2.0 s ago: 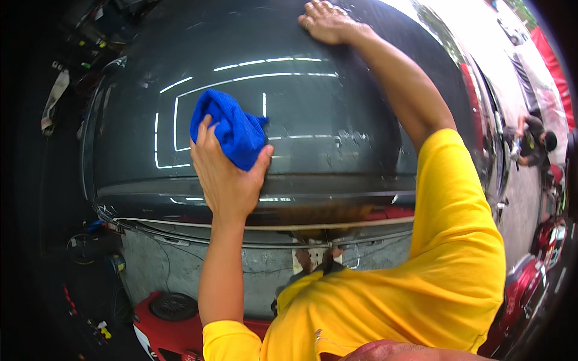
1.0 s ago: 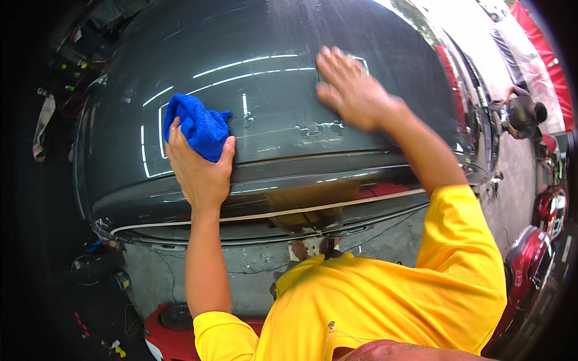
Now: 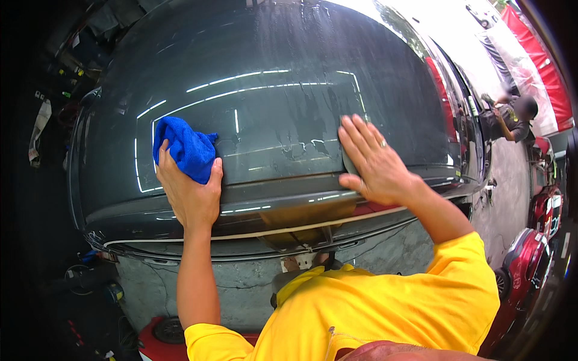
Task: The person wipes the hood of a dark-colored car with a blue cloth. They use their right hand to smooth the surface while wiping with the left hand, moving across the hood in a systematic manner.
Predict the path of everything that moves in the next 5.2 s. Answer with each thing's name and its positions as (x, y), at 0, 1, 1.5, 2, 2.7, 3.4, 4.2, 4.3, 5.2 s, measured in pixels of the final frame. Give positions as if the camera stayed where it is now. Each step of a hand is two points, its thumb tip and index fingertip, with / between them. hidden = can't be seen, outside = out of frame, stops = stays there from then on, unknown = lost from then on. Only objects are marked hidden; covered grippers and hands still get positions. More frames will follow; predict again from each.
blue microfiber cloth: (187, 148) (184, 157) (179, 155) (252, 140) (333, 143) (335, 157) (348, 170) (344, 173) (341, 146)
left hand: (215, 162)/(168, 142) (208, 173)/(165, 150) (203, 169)/(157, 147) (271, 165)/(239, 130) (338, 177)/(321, 132) (343, 192)/(333, 145) (347, 167)/(344, 126) (347, 166)/(346, 126) (348, 179)/(338, 135)
right hand: (340, 175)/(343, 127) (366, 134)/(366, 99) (330, 23)/(340, 14) (364, 131)/(372, 102) (374, 61)/(379, 49) (340, 16)/(350, 9) (391, 110)/(398, 86) (392, 109)/(399, 86) (396, 102)/(399, 81)

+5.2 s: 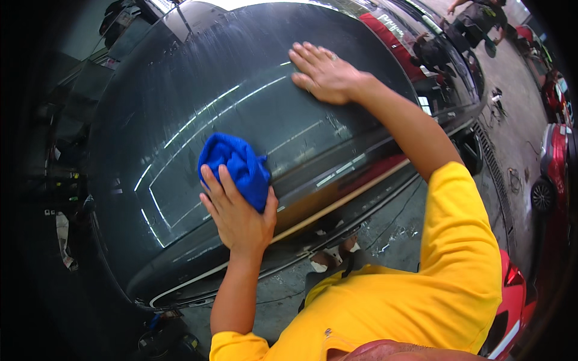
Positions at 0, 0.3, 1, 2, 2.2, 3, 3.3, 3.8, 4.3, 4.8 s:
blue microfiber cloth: (236, 169) (235, 170) (237, 181) (233, 169) (237, 161) (233, 176) (235, 172) (233, 183) (237, 183) (233, 180)
left hand: (267, 191)/(219, 166) (265, 197)/(219, 170) (271, 206)/(223, 178) (264, 190)/(219, 163) (265, 186)/(220, 157) (268, 200)/(220, 172) (268, 196)/(221, 169) (263, 208)/(217, 180) (270, 209)/(222, 181) (265, 207)/(217, 177)
right hand: (295, 78)/(294, 51) (256, 19)/(267, 7) (268, 28)/(274, 12) (246, 68)/(247, 44) (243, 46)/(252, 28) (236, 15)/(243, 3) (298, 69)/(291, 46) (263, 4)/outside (338, 66)/(331, 42) (293, 2)/outside

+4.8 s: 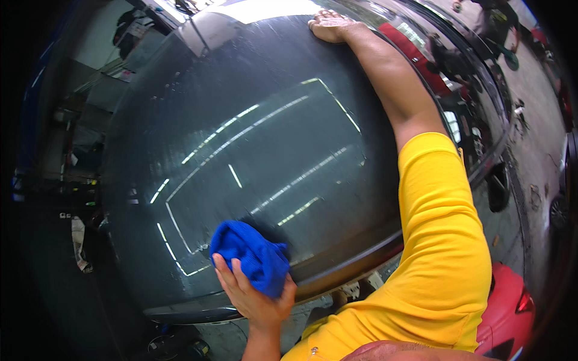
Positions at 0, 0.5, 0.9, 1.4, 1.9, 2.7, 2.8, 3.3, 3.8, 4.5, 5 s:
right hand: (311, 23)/(317, 13) (366, 67)/(361, 45) (317, 18)/(323, 9) (323, 33)/(323, 20) (347, 46)/(342, 32) (323, 17)/(328, 13) (323, 26)/(325, 22) (324, 24)/(326, 20) (306, 15)/(319, 8) (344, 63)/(350, 36) (334, 44)/(353, 27)

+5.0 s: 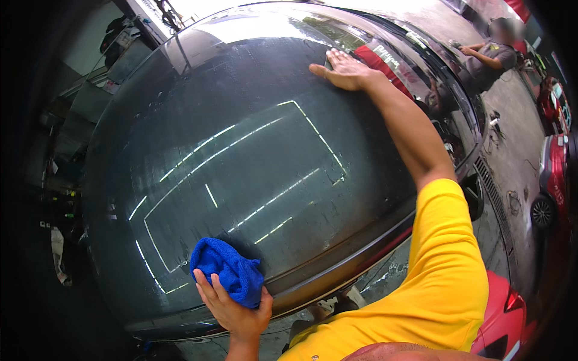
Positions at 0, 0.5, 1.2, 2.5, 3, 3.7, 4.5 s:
blue microfiber cloth: (228, 270) (229, 275) (226, 259) (226, 265) (225, 256) (225, 250) (226, 251)
left hand: (260, 291)/(213, 274) (262, 295)/(214, 277) (252, 276)/(207, 260) (250, 284)/(207, 266) (248, 271)/(205, 256) (248, 263)/(203, 247) (250, 262)/(204, 247)
right hand: (313, 68)/(333, 51) (297, 42)/(319, 33) (377, 164)/(387, 123) (311, 65)/(333, 50) (359, 135)/(376, 107) (352, 160)/(385, 143) (371, 146)/(405, 141)

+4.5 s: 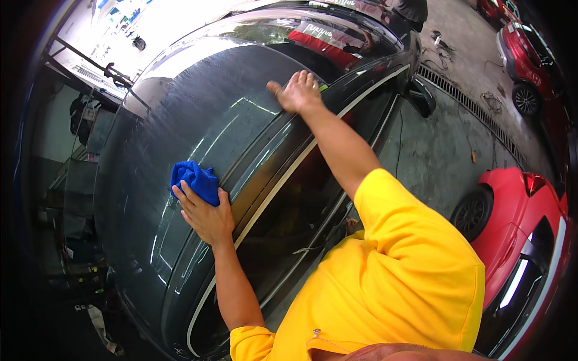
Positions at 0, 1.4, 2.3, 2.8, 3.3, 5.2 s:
small grey sandpaper sheet: hidden hidden hidden (253, 108) (272, 103) (234, 122)
right hand: (269, 82)/(301, 70) (242, 109)/(255, 88) (229, 142)/(229, 125) (266, 87)/(258, 81) (290, 88)/(279, 73) (238, 133)/(226, 111)

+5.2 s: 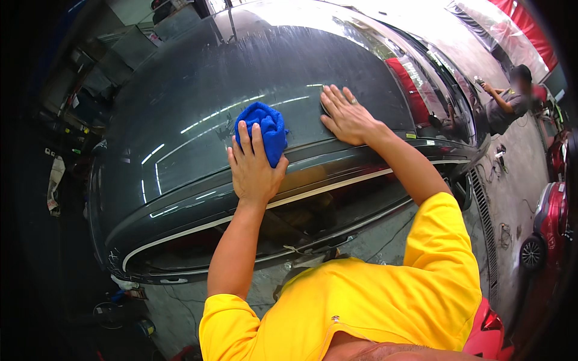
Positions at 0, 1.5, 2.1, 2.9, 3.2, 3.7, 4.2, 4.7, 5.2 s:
blue microfiber cloth: (262, 132) (262, 138) (266, 129) (259, 140) (259, 140) (259, 140) (278, 119) (288, 116) (253, 60)
left hand: (277, 156)/(254, 124) (280, 166)/(256, 130) (289, 152)/(260, 120) (417, 332)/(464, 291) (391, 334)/(448, 298) (224, 171)/(206, 128) (289, 132)/(276, 111) (291, 117)/(280, 104) (259, 54)/(242, 45)
right hand: (324, 118)/(325, 92) (302, 62)/(311, 50) (311, 114)/(320, 92) (311, 108)/(317, 88) (313, 108)/(321, 87) (297, 111)/(306, 89) (306, 115)/(317, 93) stops

